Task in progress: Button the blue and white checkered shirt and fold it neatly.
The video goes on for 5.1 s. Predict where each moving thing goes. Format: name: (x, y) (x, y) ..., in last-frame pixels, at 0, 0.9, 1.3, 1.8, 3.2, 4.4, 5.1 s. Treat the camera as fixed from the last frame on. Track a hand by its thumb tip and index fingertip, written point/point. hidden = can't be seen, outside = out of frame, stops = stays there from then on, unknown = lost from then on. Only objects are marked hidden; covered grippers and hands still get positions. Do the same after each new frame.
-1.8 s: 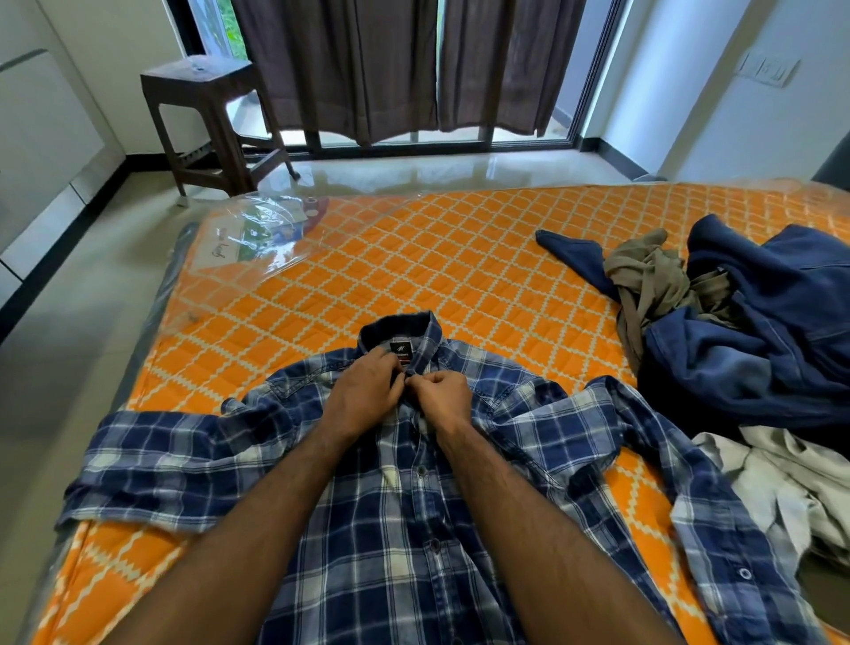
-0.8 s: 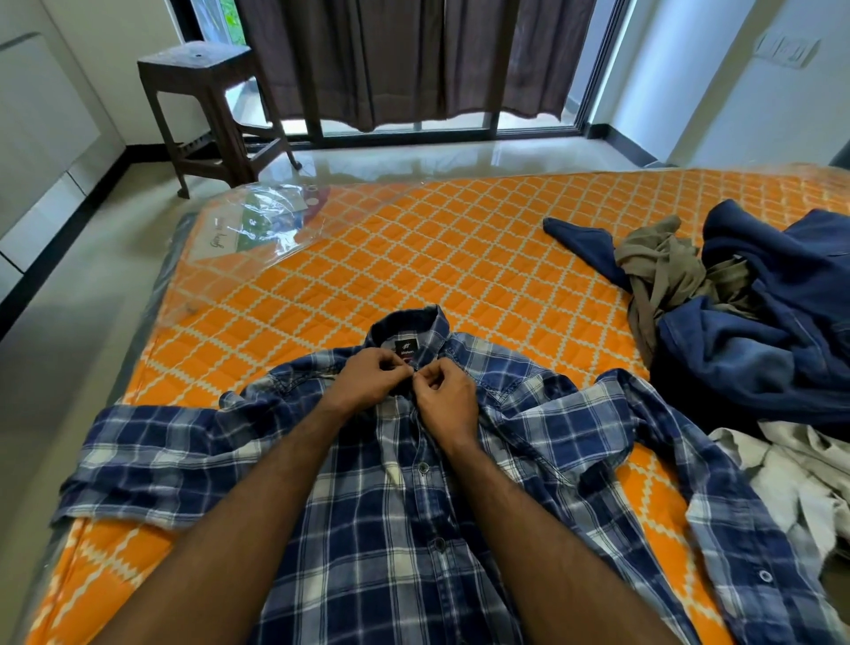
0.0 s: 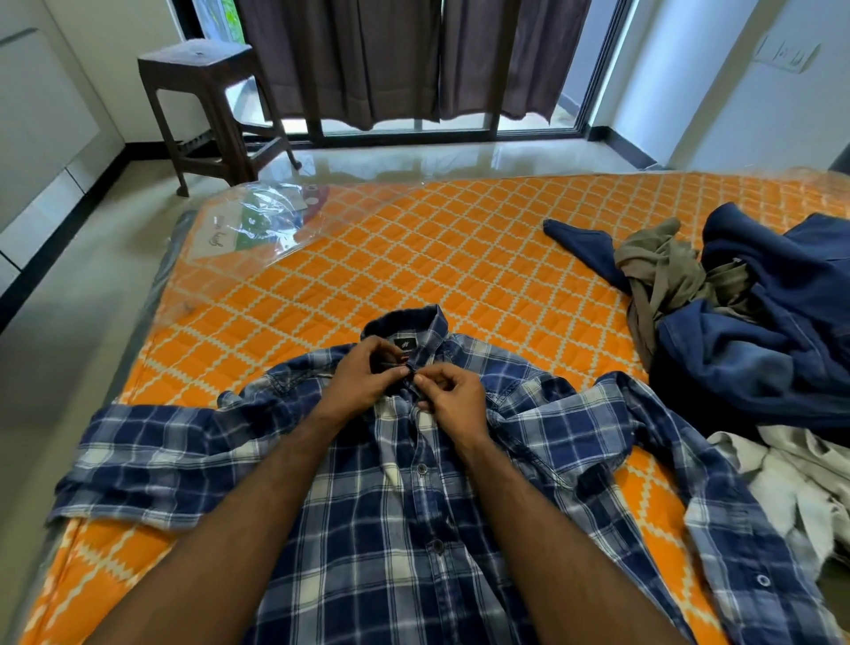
blue and white checkered shirt: (405, 519) (344, 619) (370, 639) hidden hidden (423, 438) (421, 510)
left hand: (407, 368)/(401, 357) (325, 386)/(323, 386) (141, 311)/(159, 275) (220, 28)/(247, 0) unknown
right hand: (420, 380)/(419, 377) (331, 350)/(322, 396) (366, 112)/(259, 45) unknown

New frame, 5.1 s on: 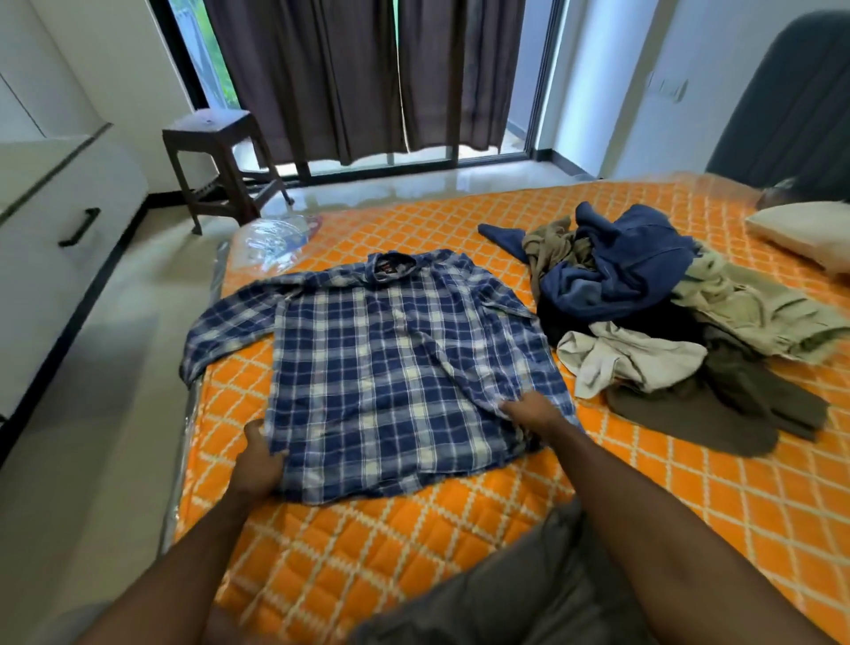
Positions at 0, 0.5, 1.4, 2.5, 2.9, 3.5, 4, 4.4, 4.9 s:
blue and white checkered shirt: (392, 366) (389, 380) (385, 371) (381, 345) (380, 339) (385, 364) (433, 355) (441, 367) (441, 370)
left hand: (297, 448)/(265, 422) (258, 477)/(240, 468) (279, 477)/(258, 438) (273, 388)/(263, 396) (279, 391)/(267, 404) (286, 425)/(280, 393) (392, 432)/(386, 370) (435, 434)/(417, 387) (369, 378)/(372, 374)
right hand: (502, 405)/(520, 421) (533, 445)/(537, 443) (389, 482)/(383, 438) (249, 345)/(259, 316) (258, 316)/(259, 306) (278, 284)/(277, 297) (369, 252)/(349, 266) (400, 288)/(390, 291) (410, 330)/(421, 313)

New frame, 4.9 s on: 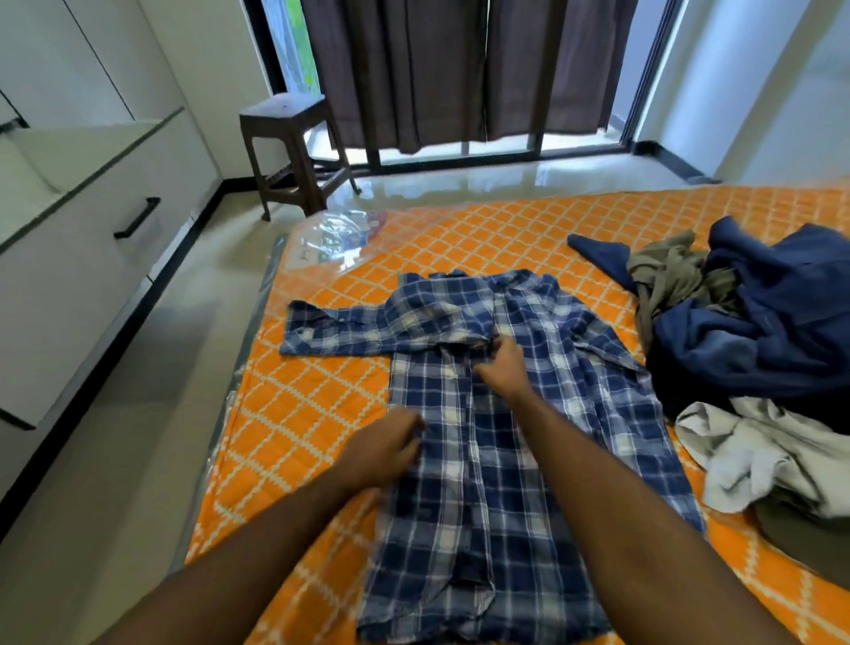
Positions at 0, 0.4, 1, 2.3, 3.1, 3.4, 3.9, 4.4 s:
blue and white checkered shirt: (511, 432) (508, 412) (510, 392) (515, 429) (502, 407) (498, 390) (494, 376) (495, 373)
left hand: (418, 437)/(422, 430) (351, 356)/(348, 336) (347, 334)/(346, 324) (393, 390)/(383, 386) (401, 293)/(400, 292) (399, 293)/(398, 295) (397, 300)/(394, 306) (406, 284)/(407, 295)
right hand: (474, 369)/(490, 348) (437, 367)/(436, 361) (417, 359)/(421, 367) (419, 464)/(437, 458) (465, 342)/(464, 345) (483, 314)/(475, 311) (462, 278)/(445, 250) (444, 302)/(446, 297)

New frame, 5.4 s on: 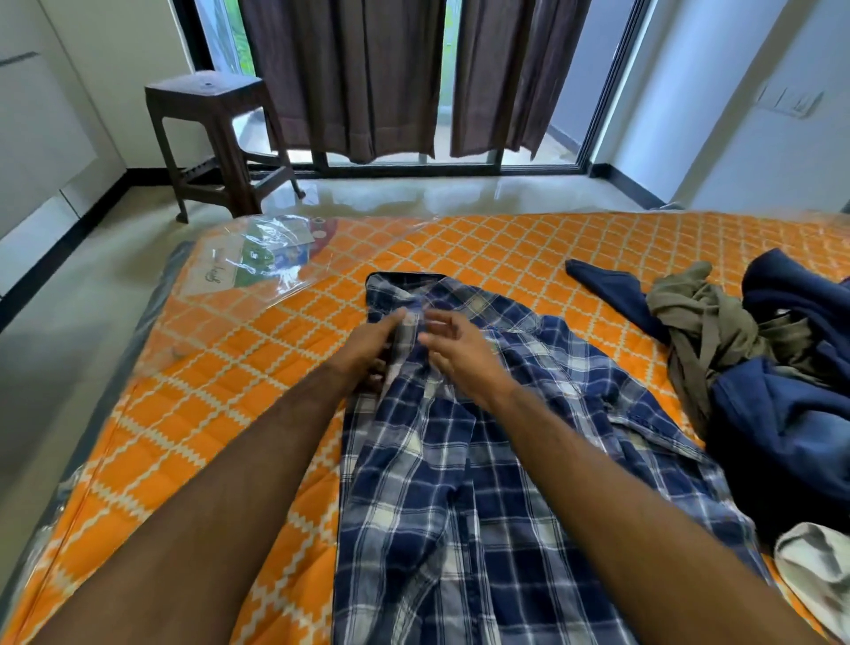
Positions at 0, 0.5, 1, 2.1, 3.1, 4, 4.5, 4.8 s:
blue and white checkered shirt: (505, 465) (506, 459) (508, 465) (555, 592) outside outside outside outside
left hand: (406, 308)/(403, 344) (383, 312)/(377, 325) (415, 325)/(399, 310) (400, 628)/(358, 601) outside outside outside outside
right hand: (419, 340)/(424, 318) (420, 365)/(436, 359) (439, 403)/(450, 390) outside outside outside outside outside

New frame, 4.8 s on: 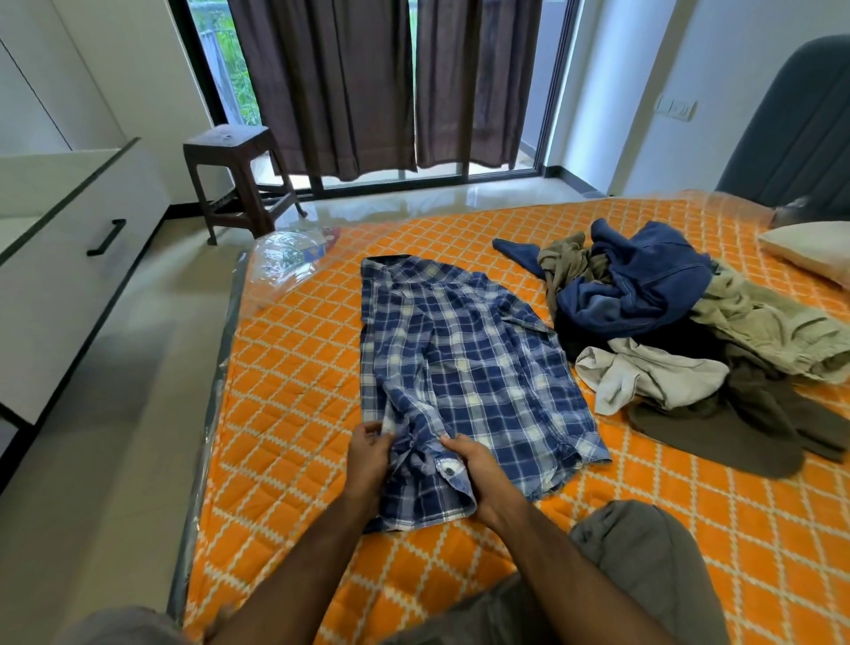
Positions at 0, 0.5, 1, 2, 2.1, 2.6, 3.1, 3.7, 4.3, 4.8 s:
left hand: (393, 428)/(387, 424) (355, 454)/(368, 453) (353, 445)/(365, 435) (372, 374)/(375, 364) (367, 382)/(376, 367) (388, 369)/(368, 366) (383, 341)/(382, 348) (378, 342)/(388, 352) (376, 346)/(369, 352) (366, 350)/(373, 359)
right hand: (435, 443)/(426, 450) (440, 491)/(443, 489) (431, 465)/(420, 449) (409, 361)/(422, 366) (414, 363)/(423, 367) (429, 370)/(437, 369) (422, 360)/(424, 367) (404, 355)/(400, 364) (413, 376)/(430, 370) (402, 373)/(418, 391)

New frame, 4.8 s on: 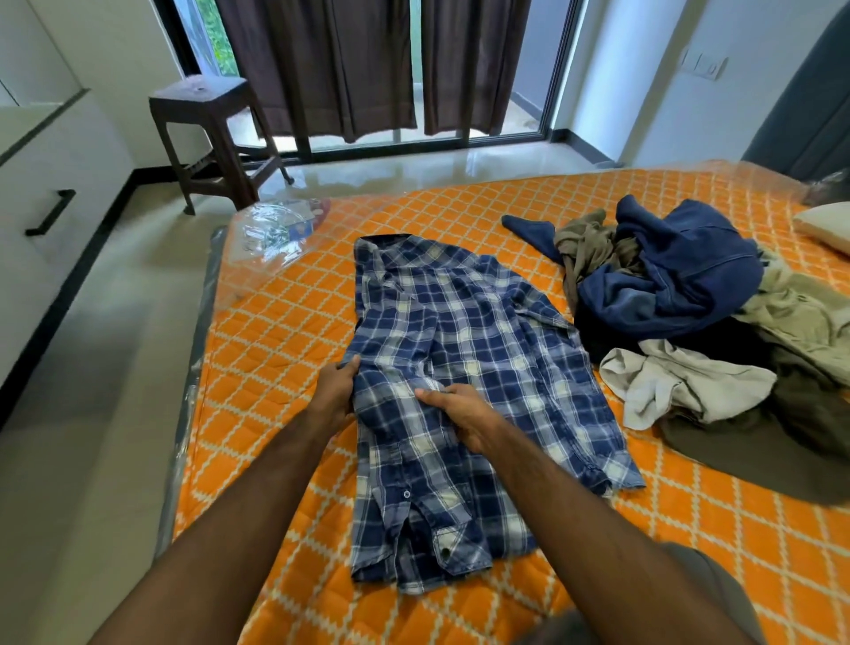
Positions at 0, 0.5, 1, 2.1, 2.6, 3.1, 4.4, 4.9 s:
blue and white checkered shirt: (465, 379) (469, 385) (470, 389) (473, 394) (475, 389) (475, 390) (478, 394) (483, 389)
left hand: (362, 357)/(371, 366) (379, 405)/(383, 418) (393, 494)/(394, 501) (380, 607)/(408, 554) (395, 573)/(403, 547) (385, 498)/(371, 513) (503, 401)/(499, 386) (523, 329)/(508, 303)
right hand: (407, 390)/(424, 406) (413, 408)/(423, 423) (418, 491)/(436, 479) (480, 582)/(435, 548) (458, 541)/(450, 544) (446, 493)/(448, 472) (561, 450)/(582, 429) (570, 439)/(576, 422)

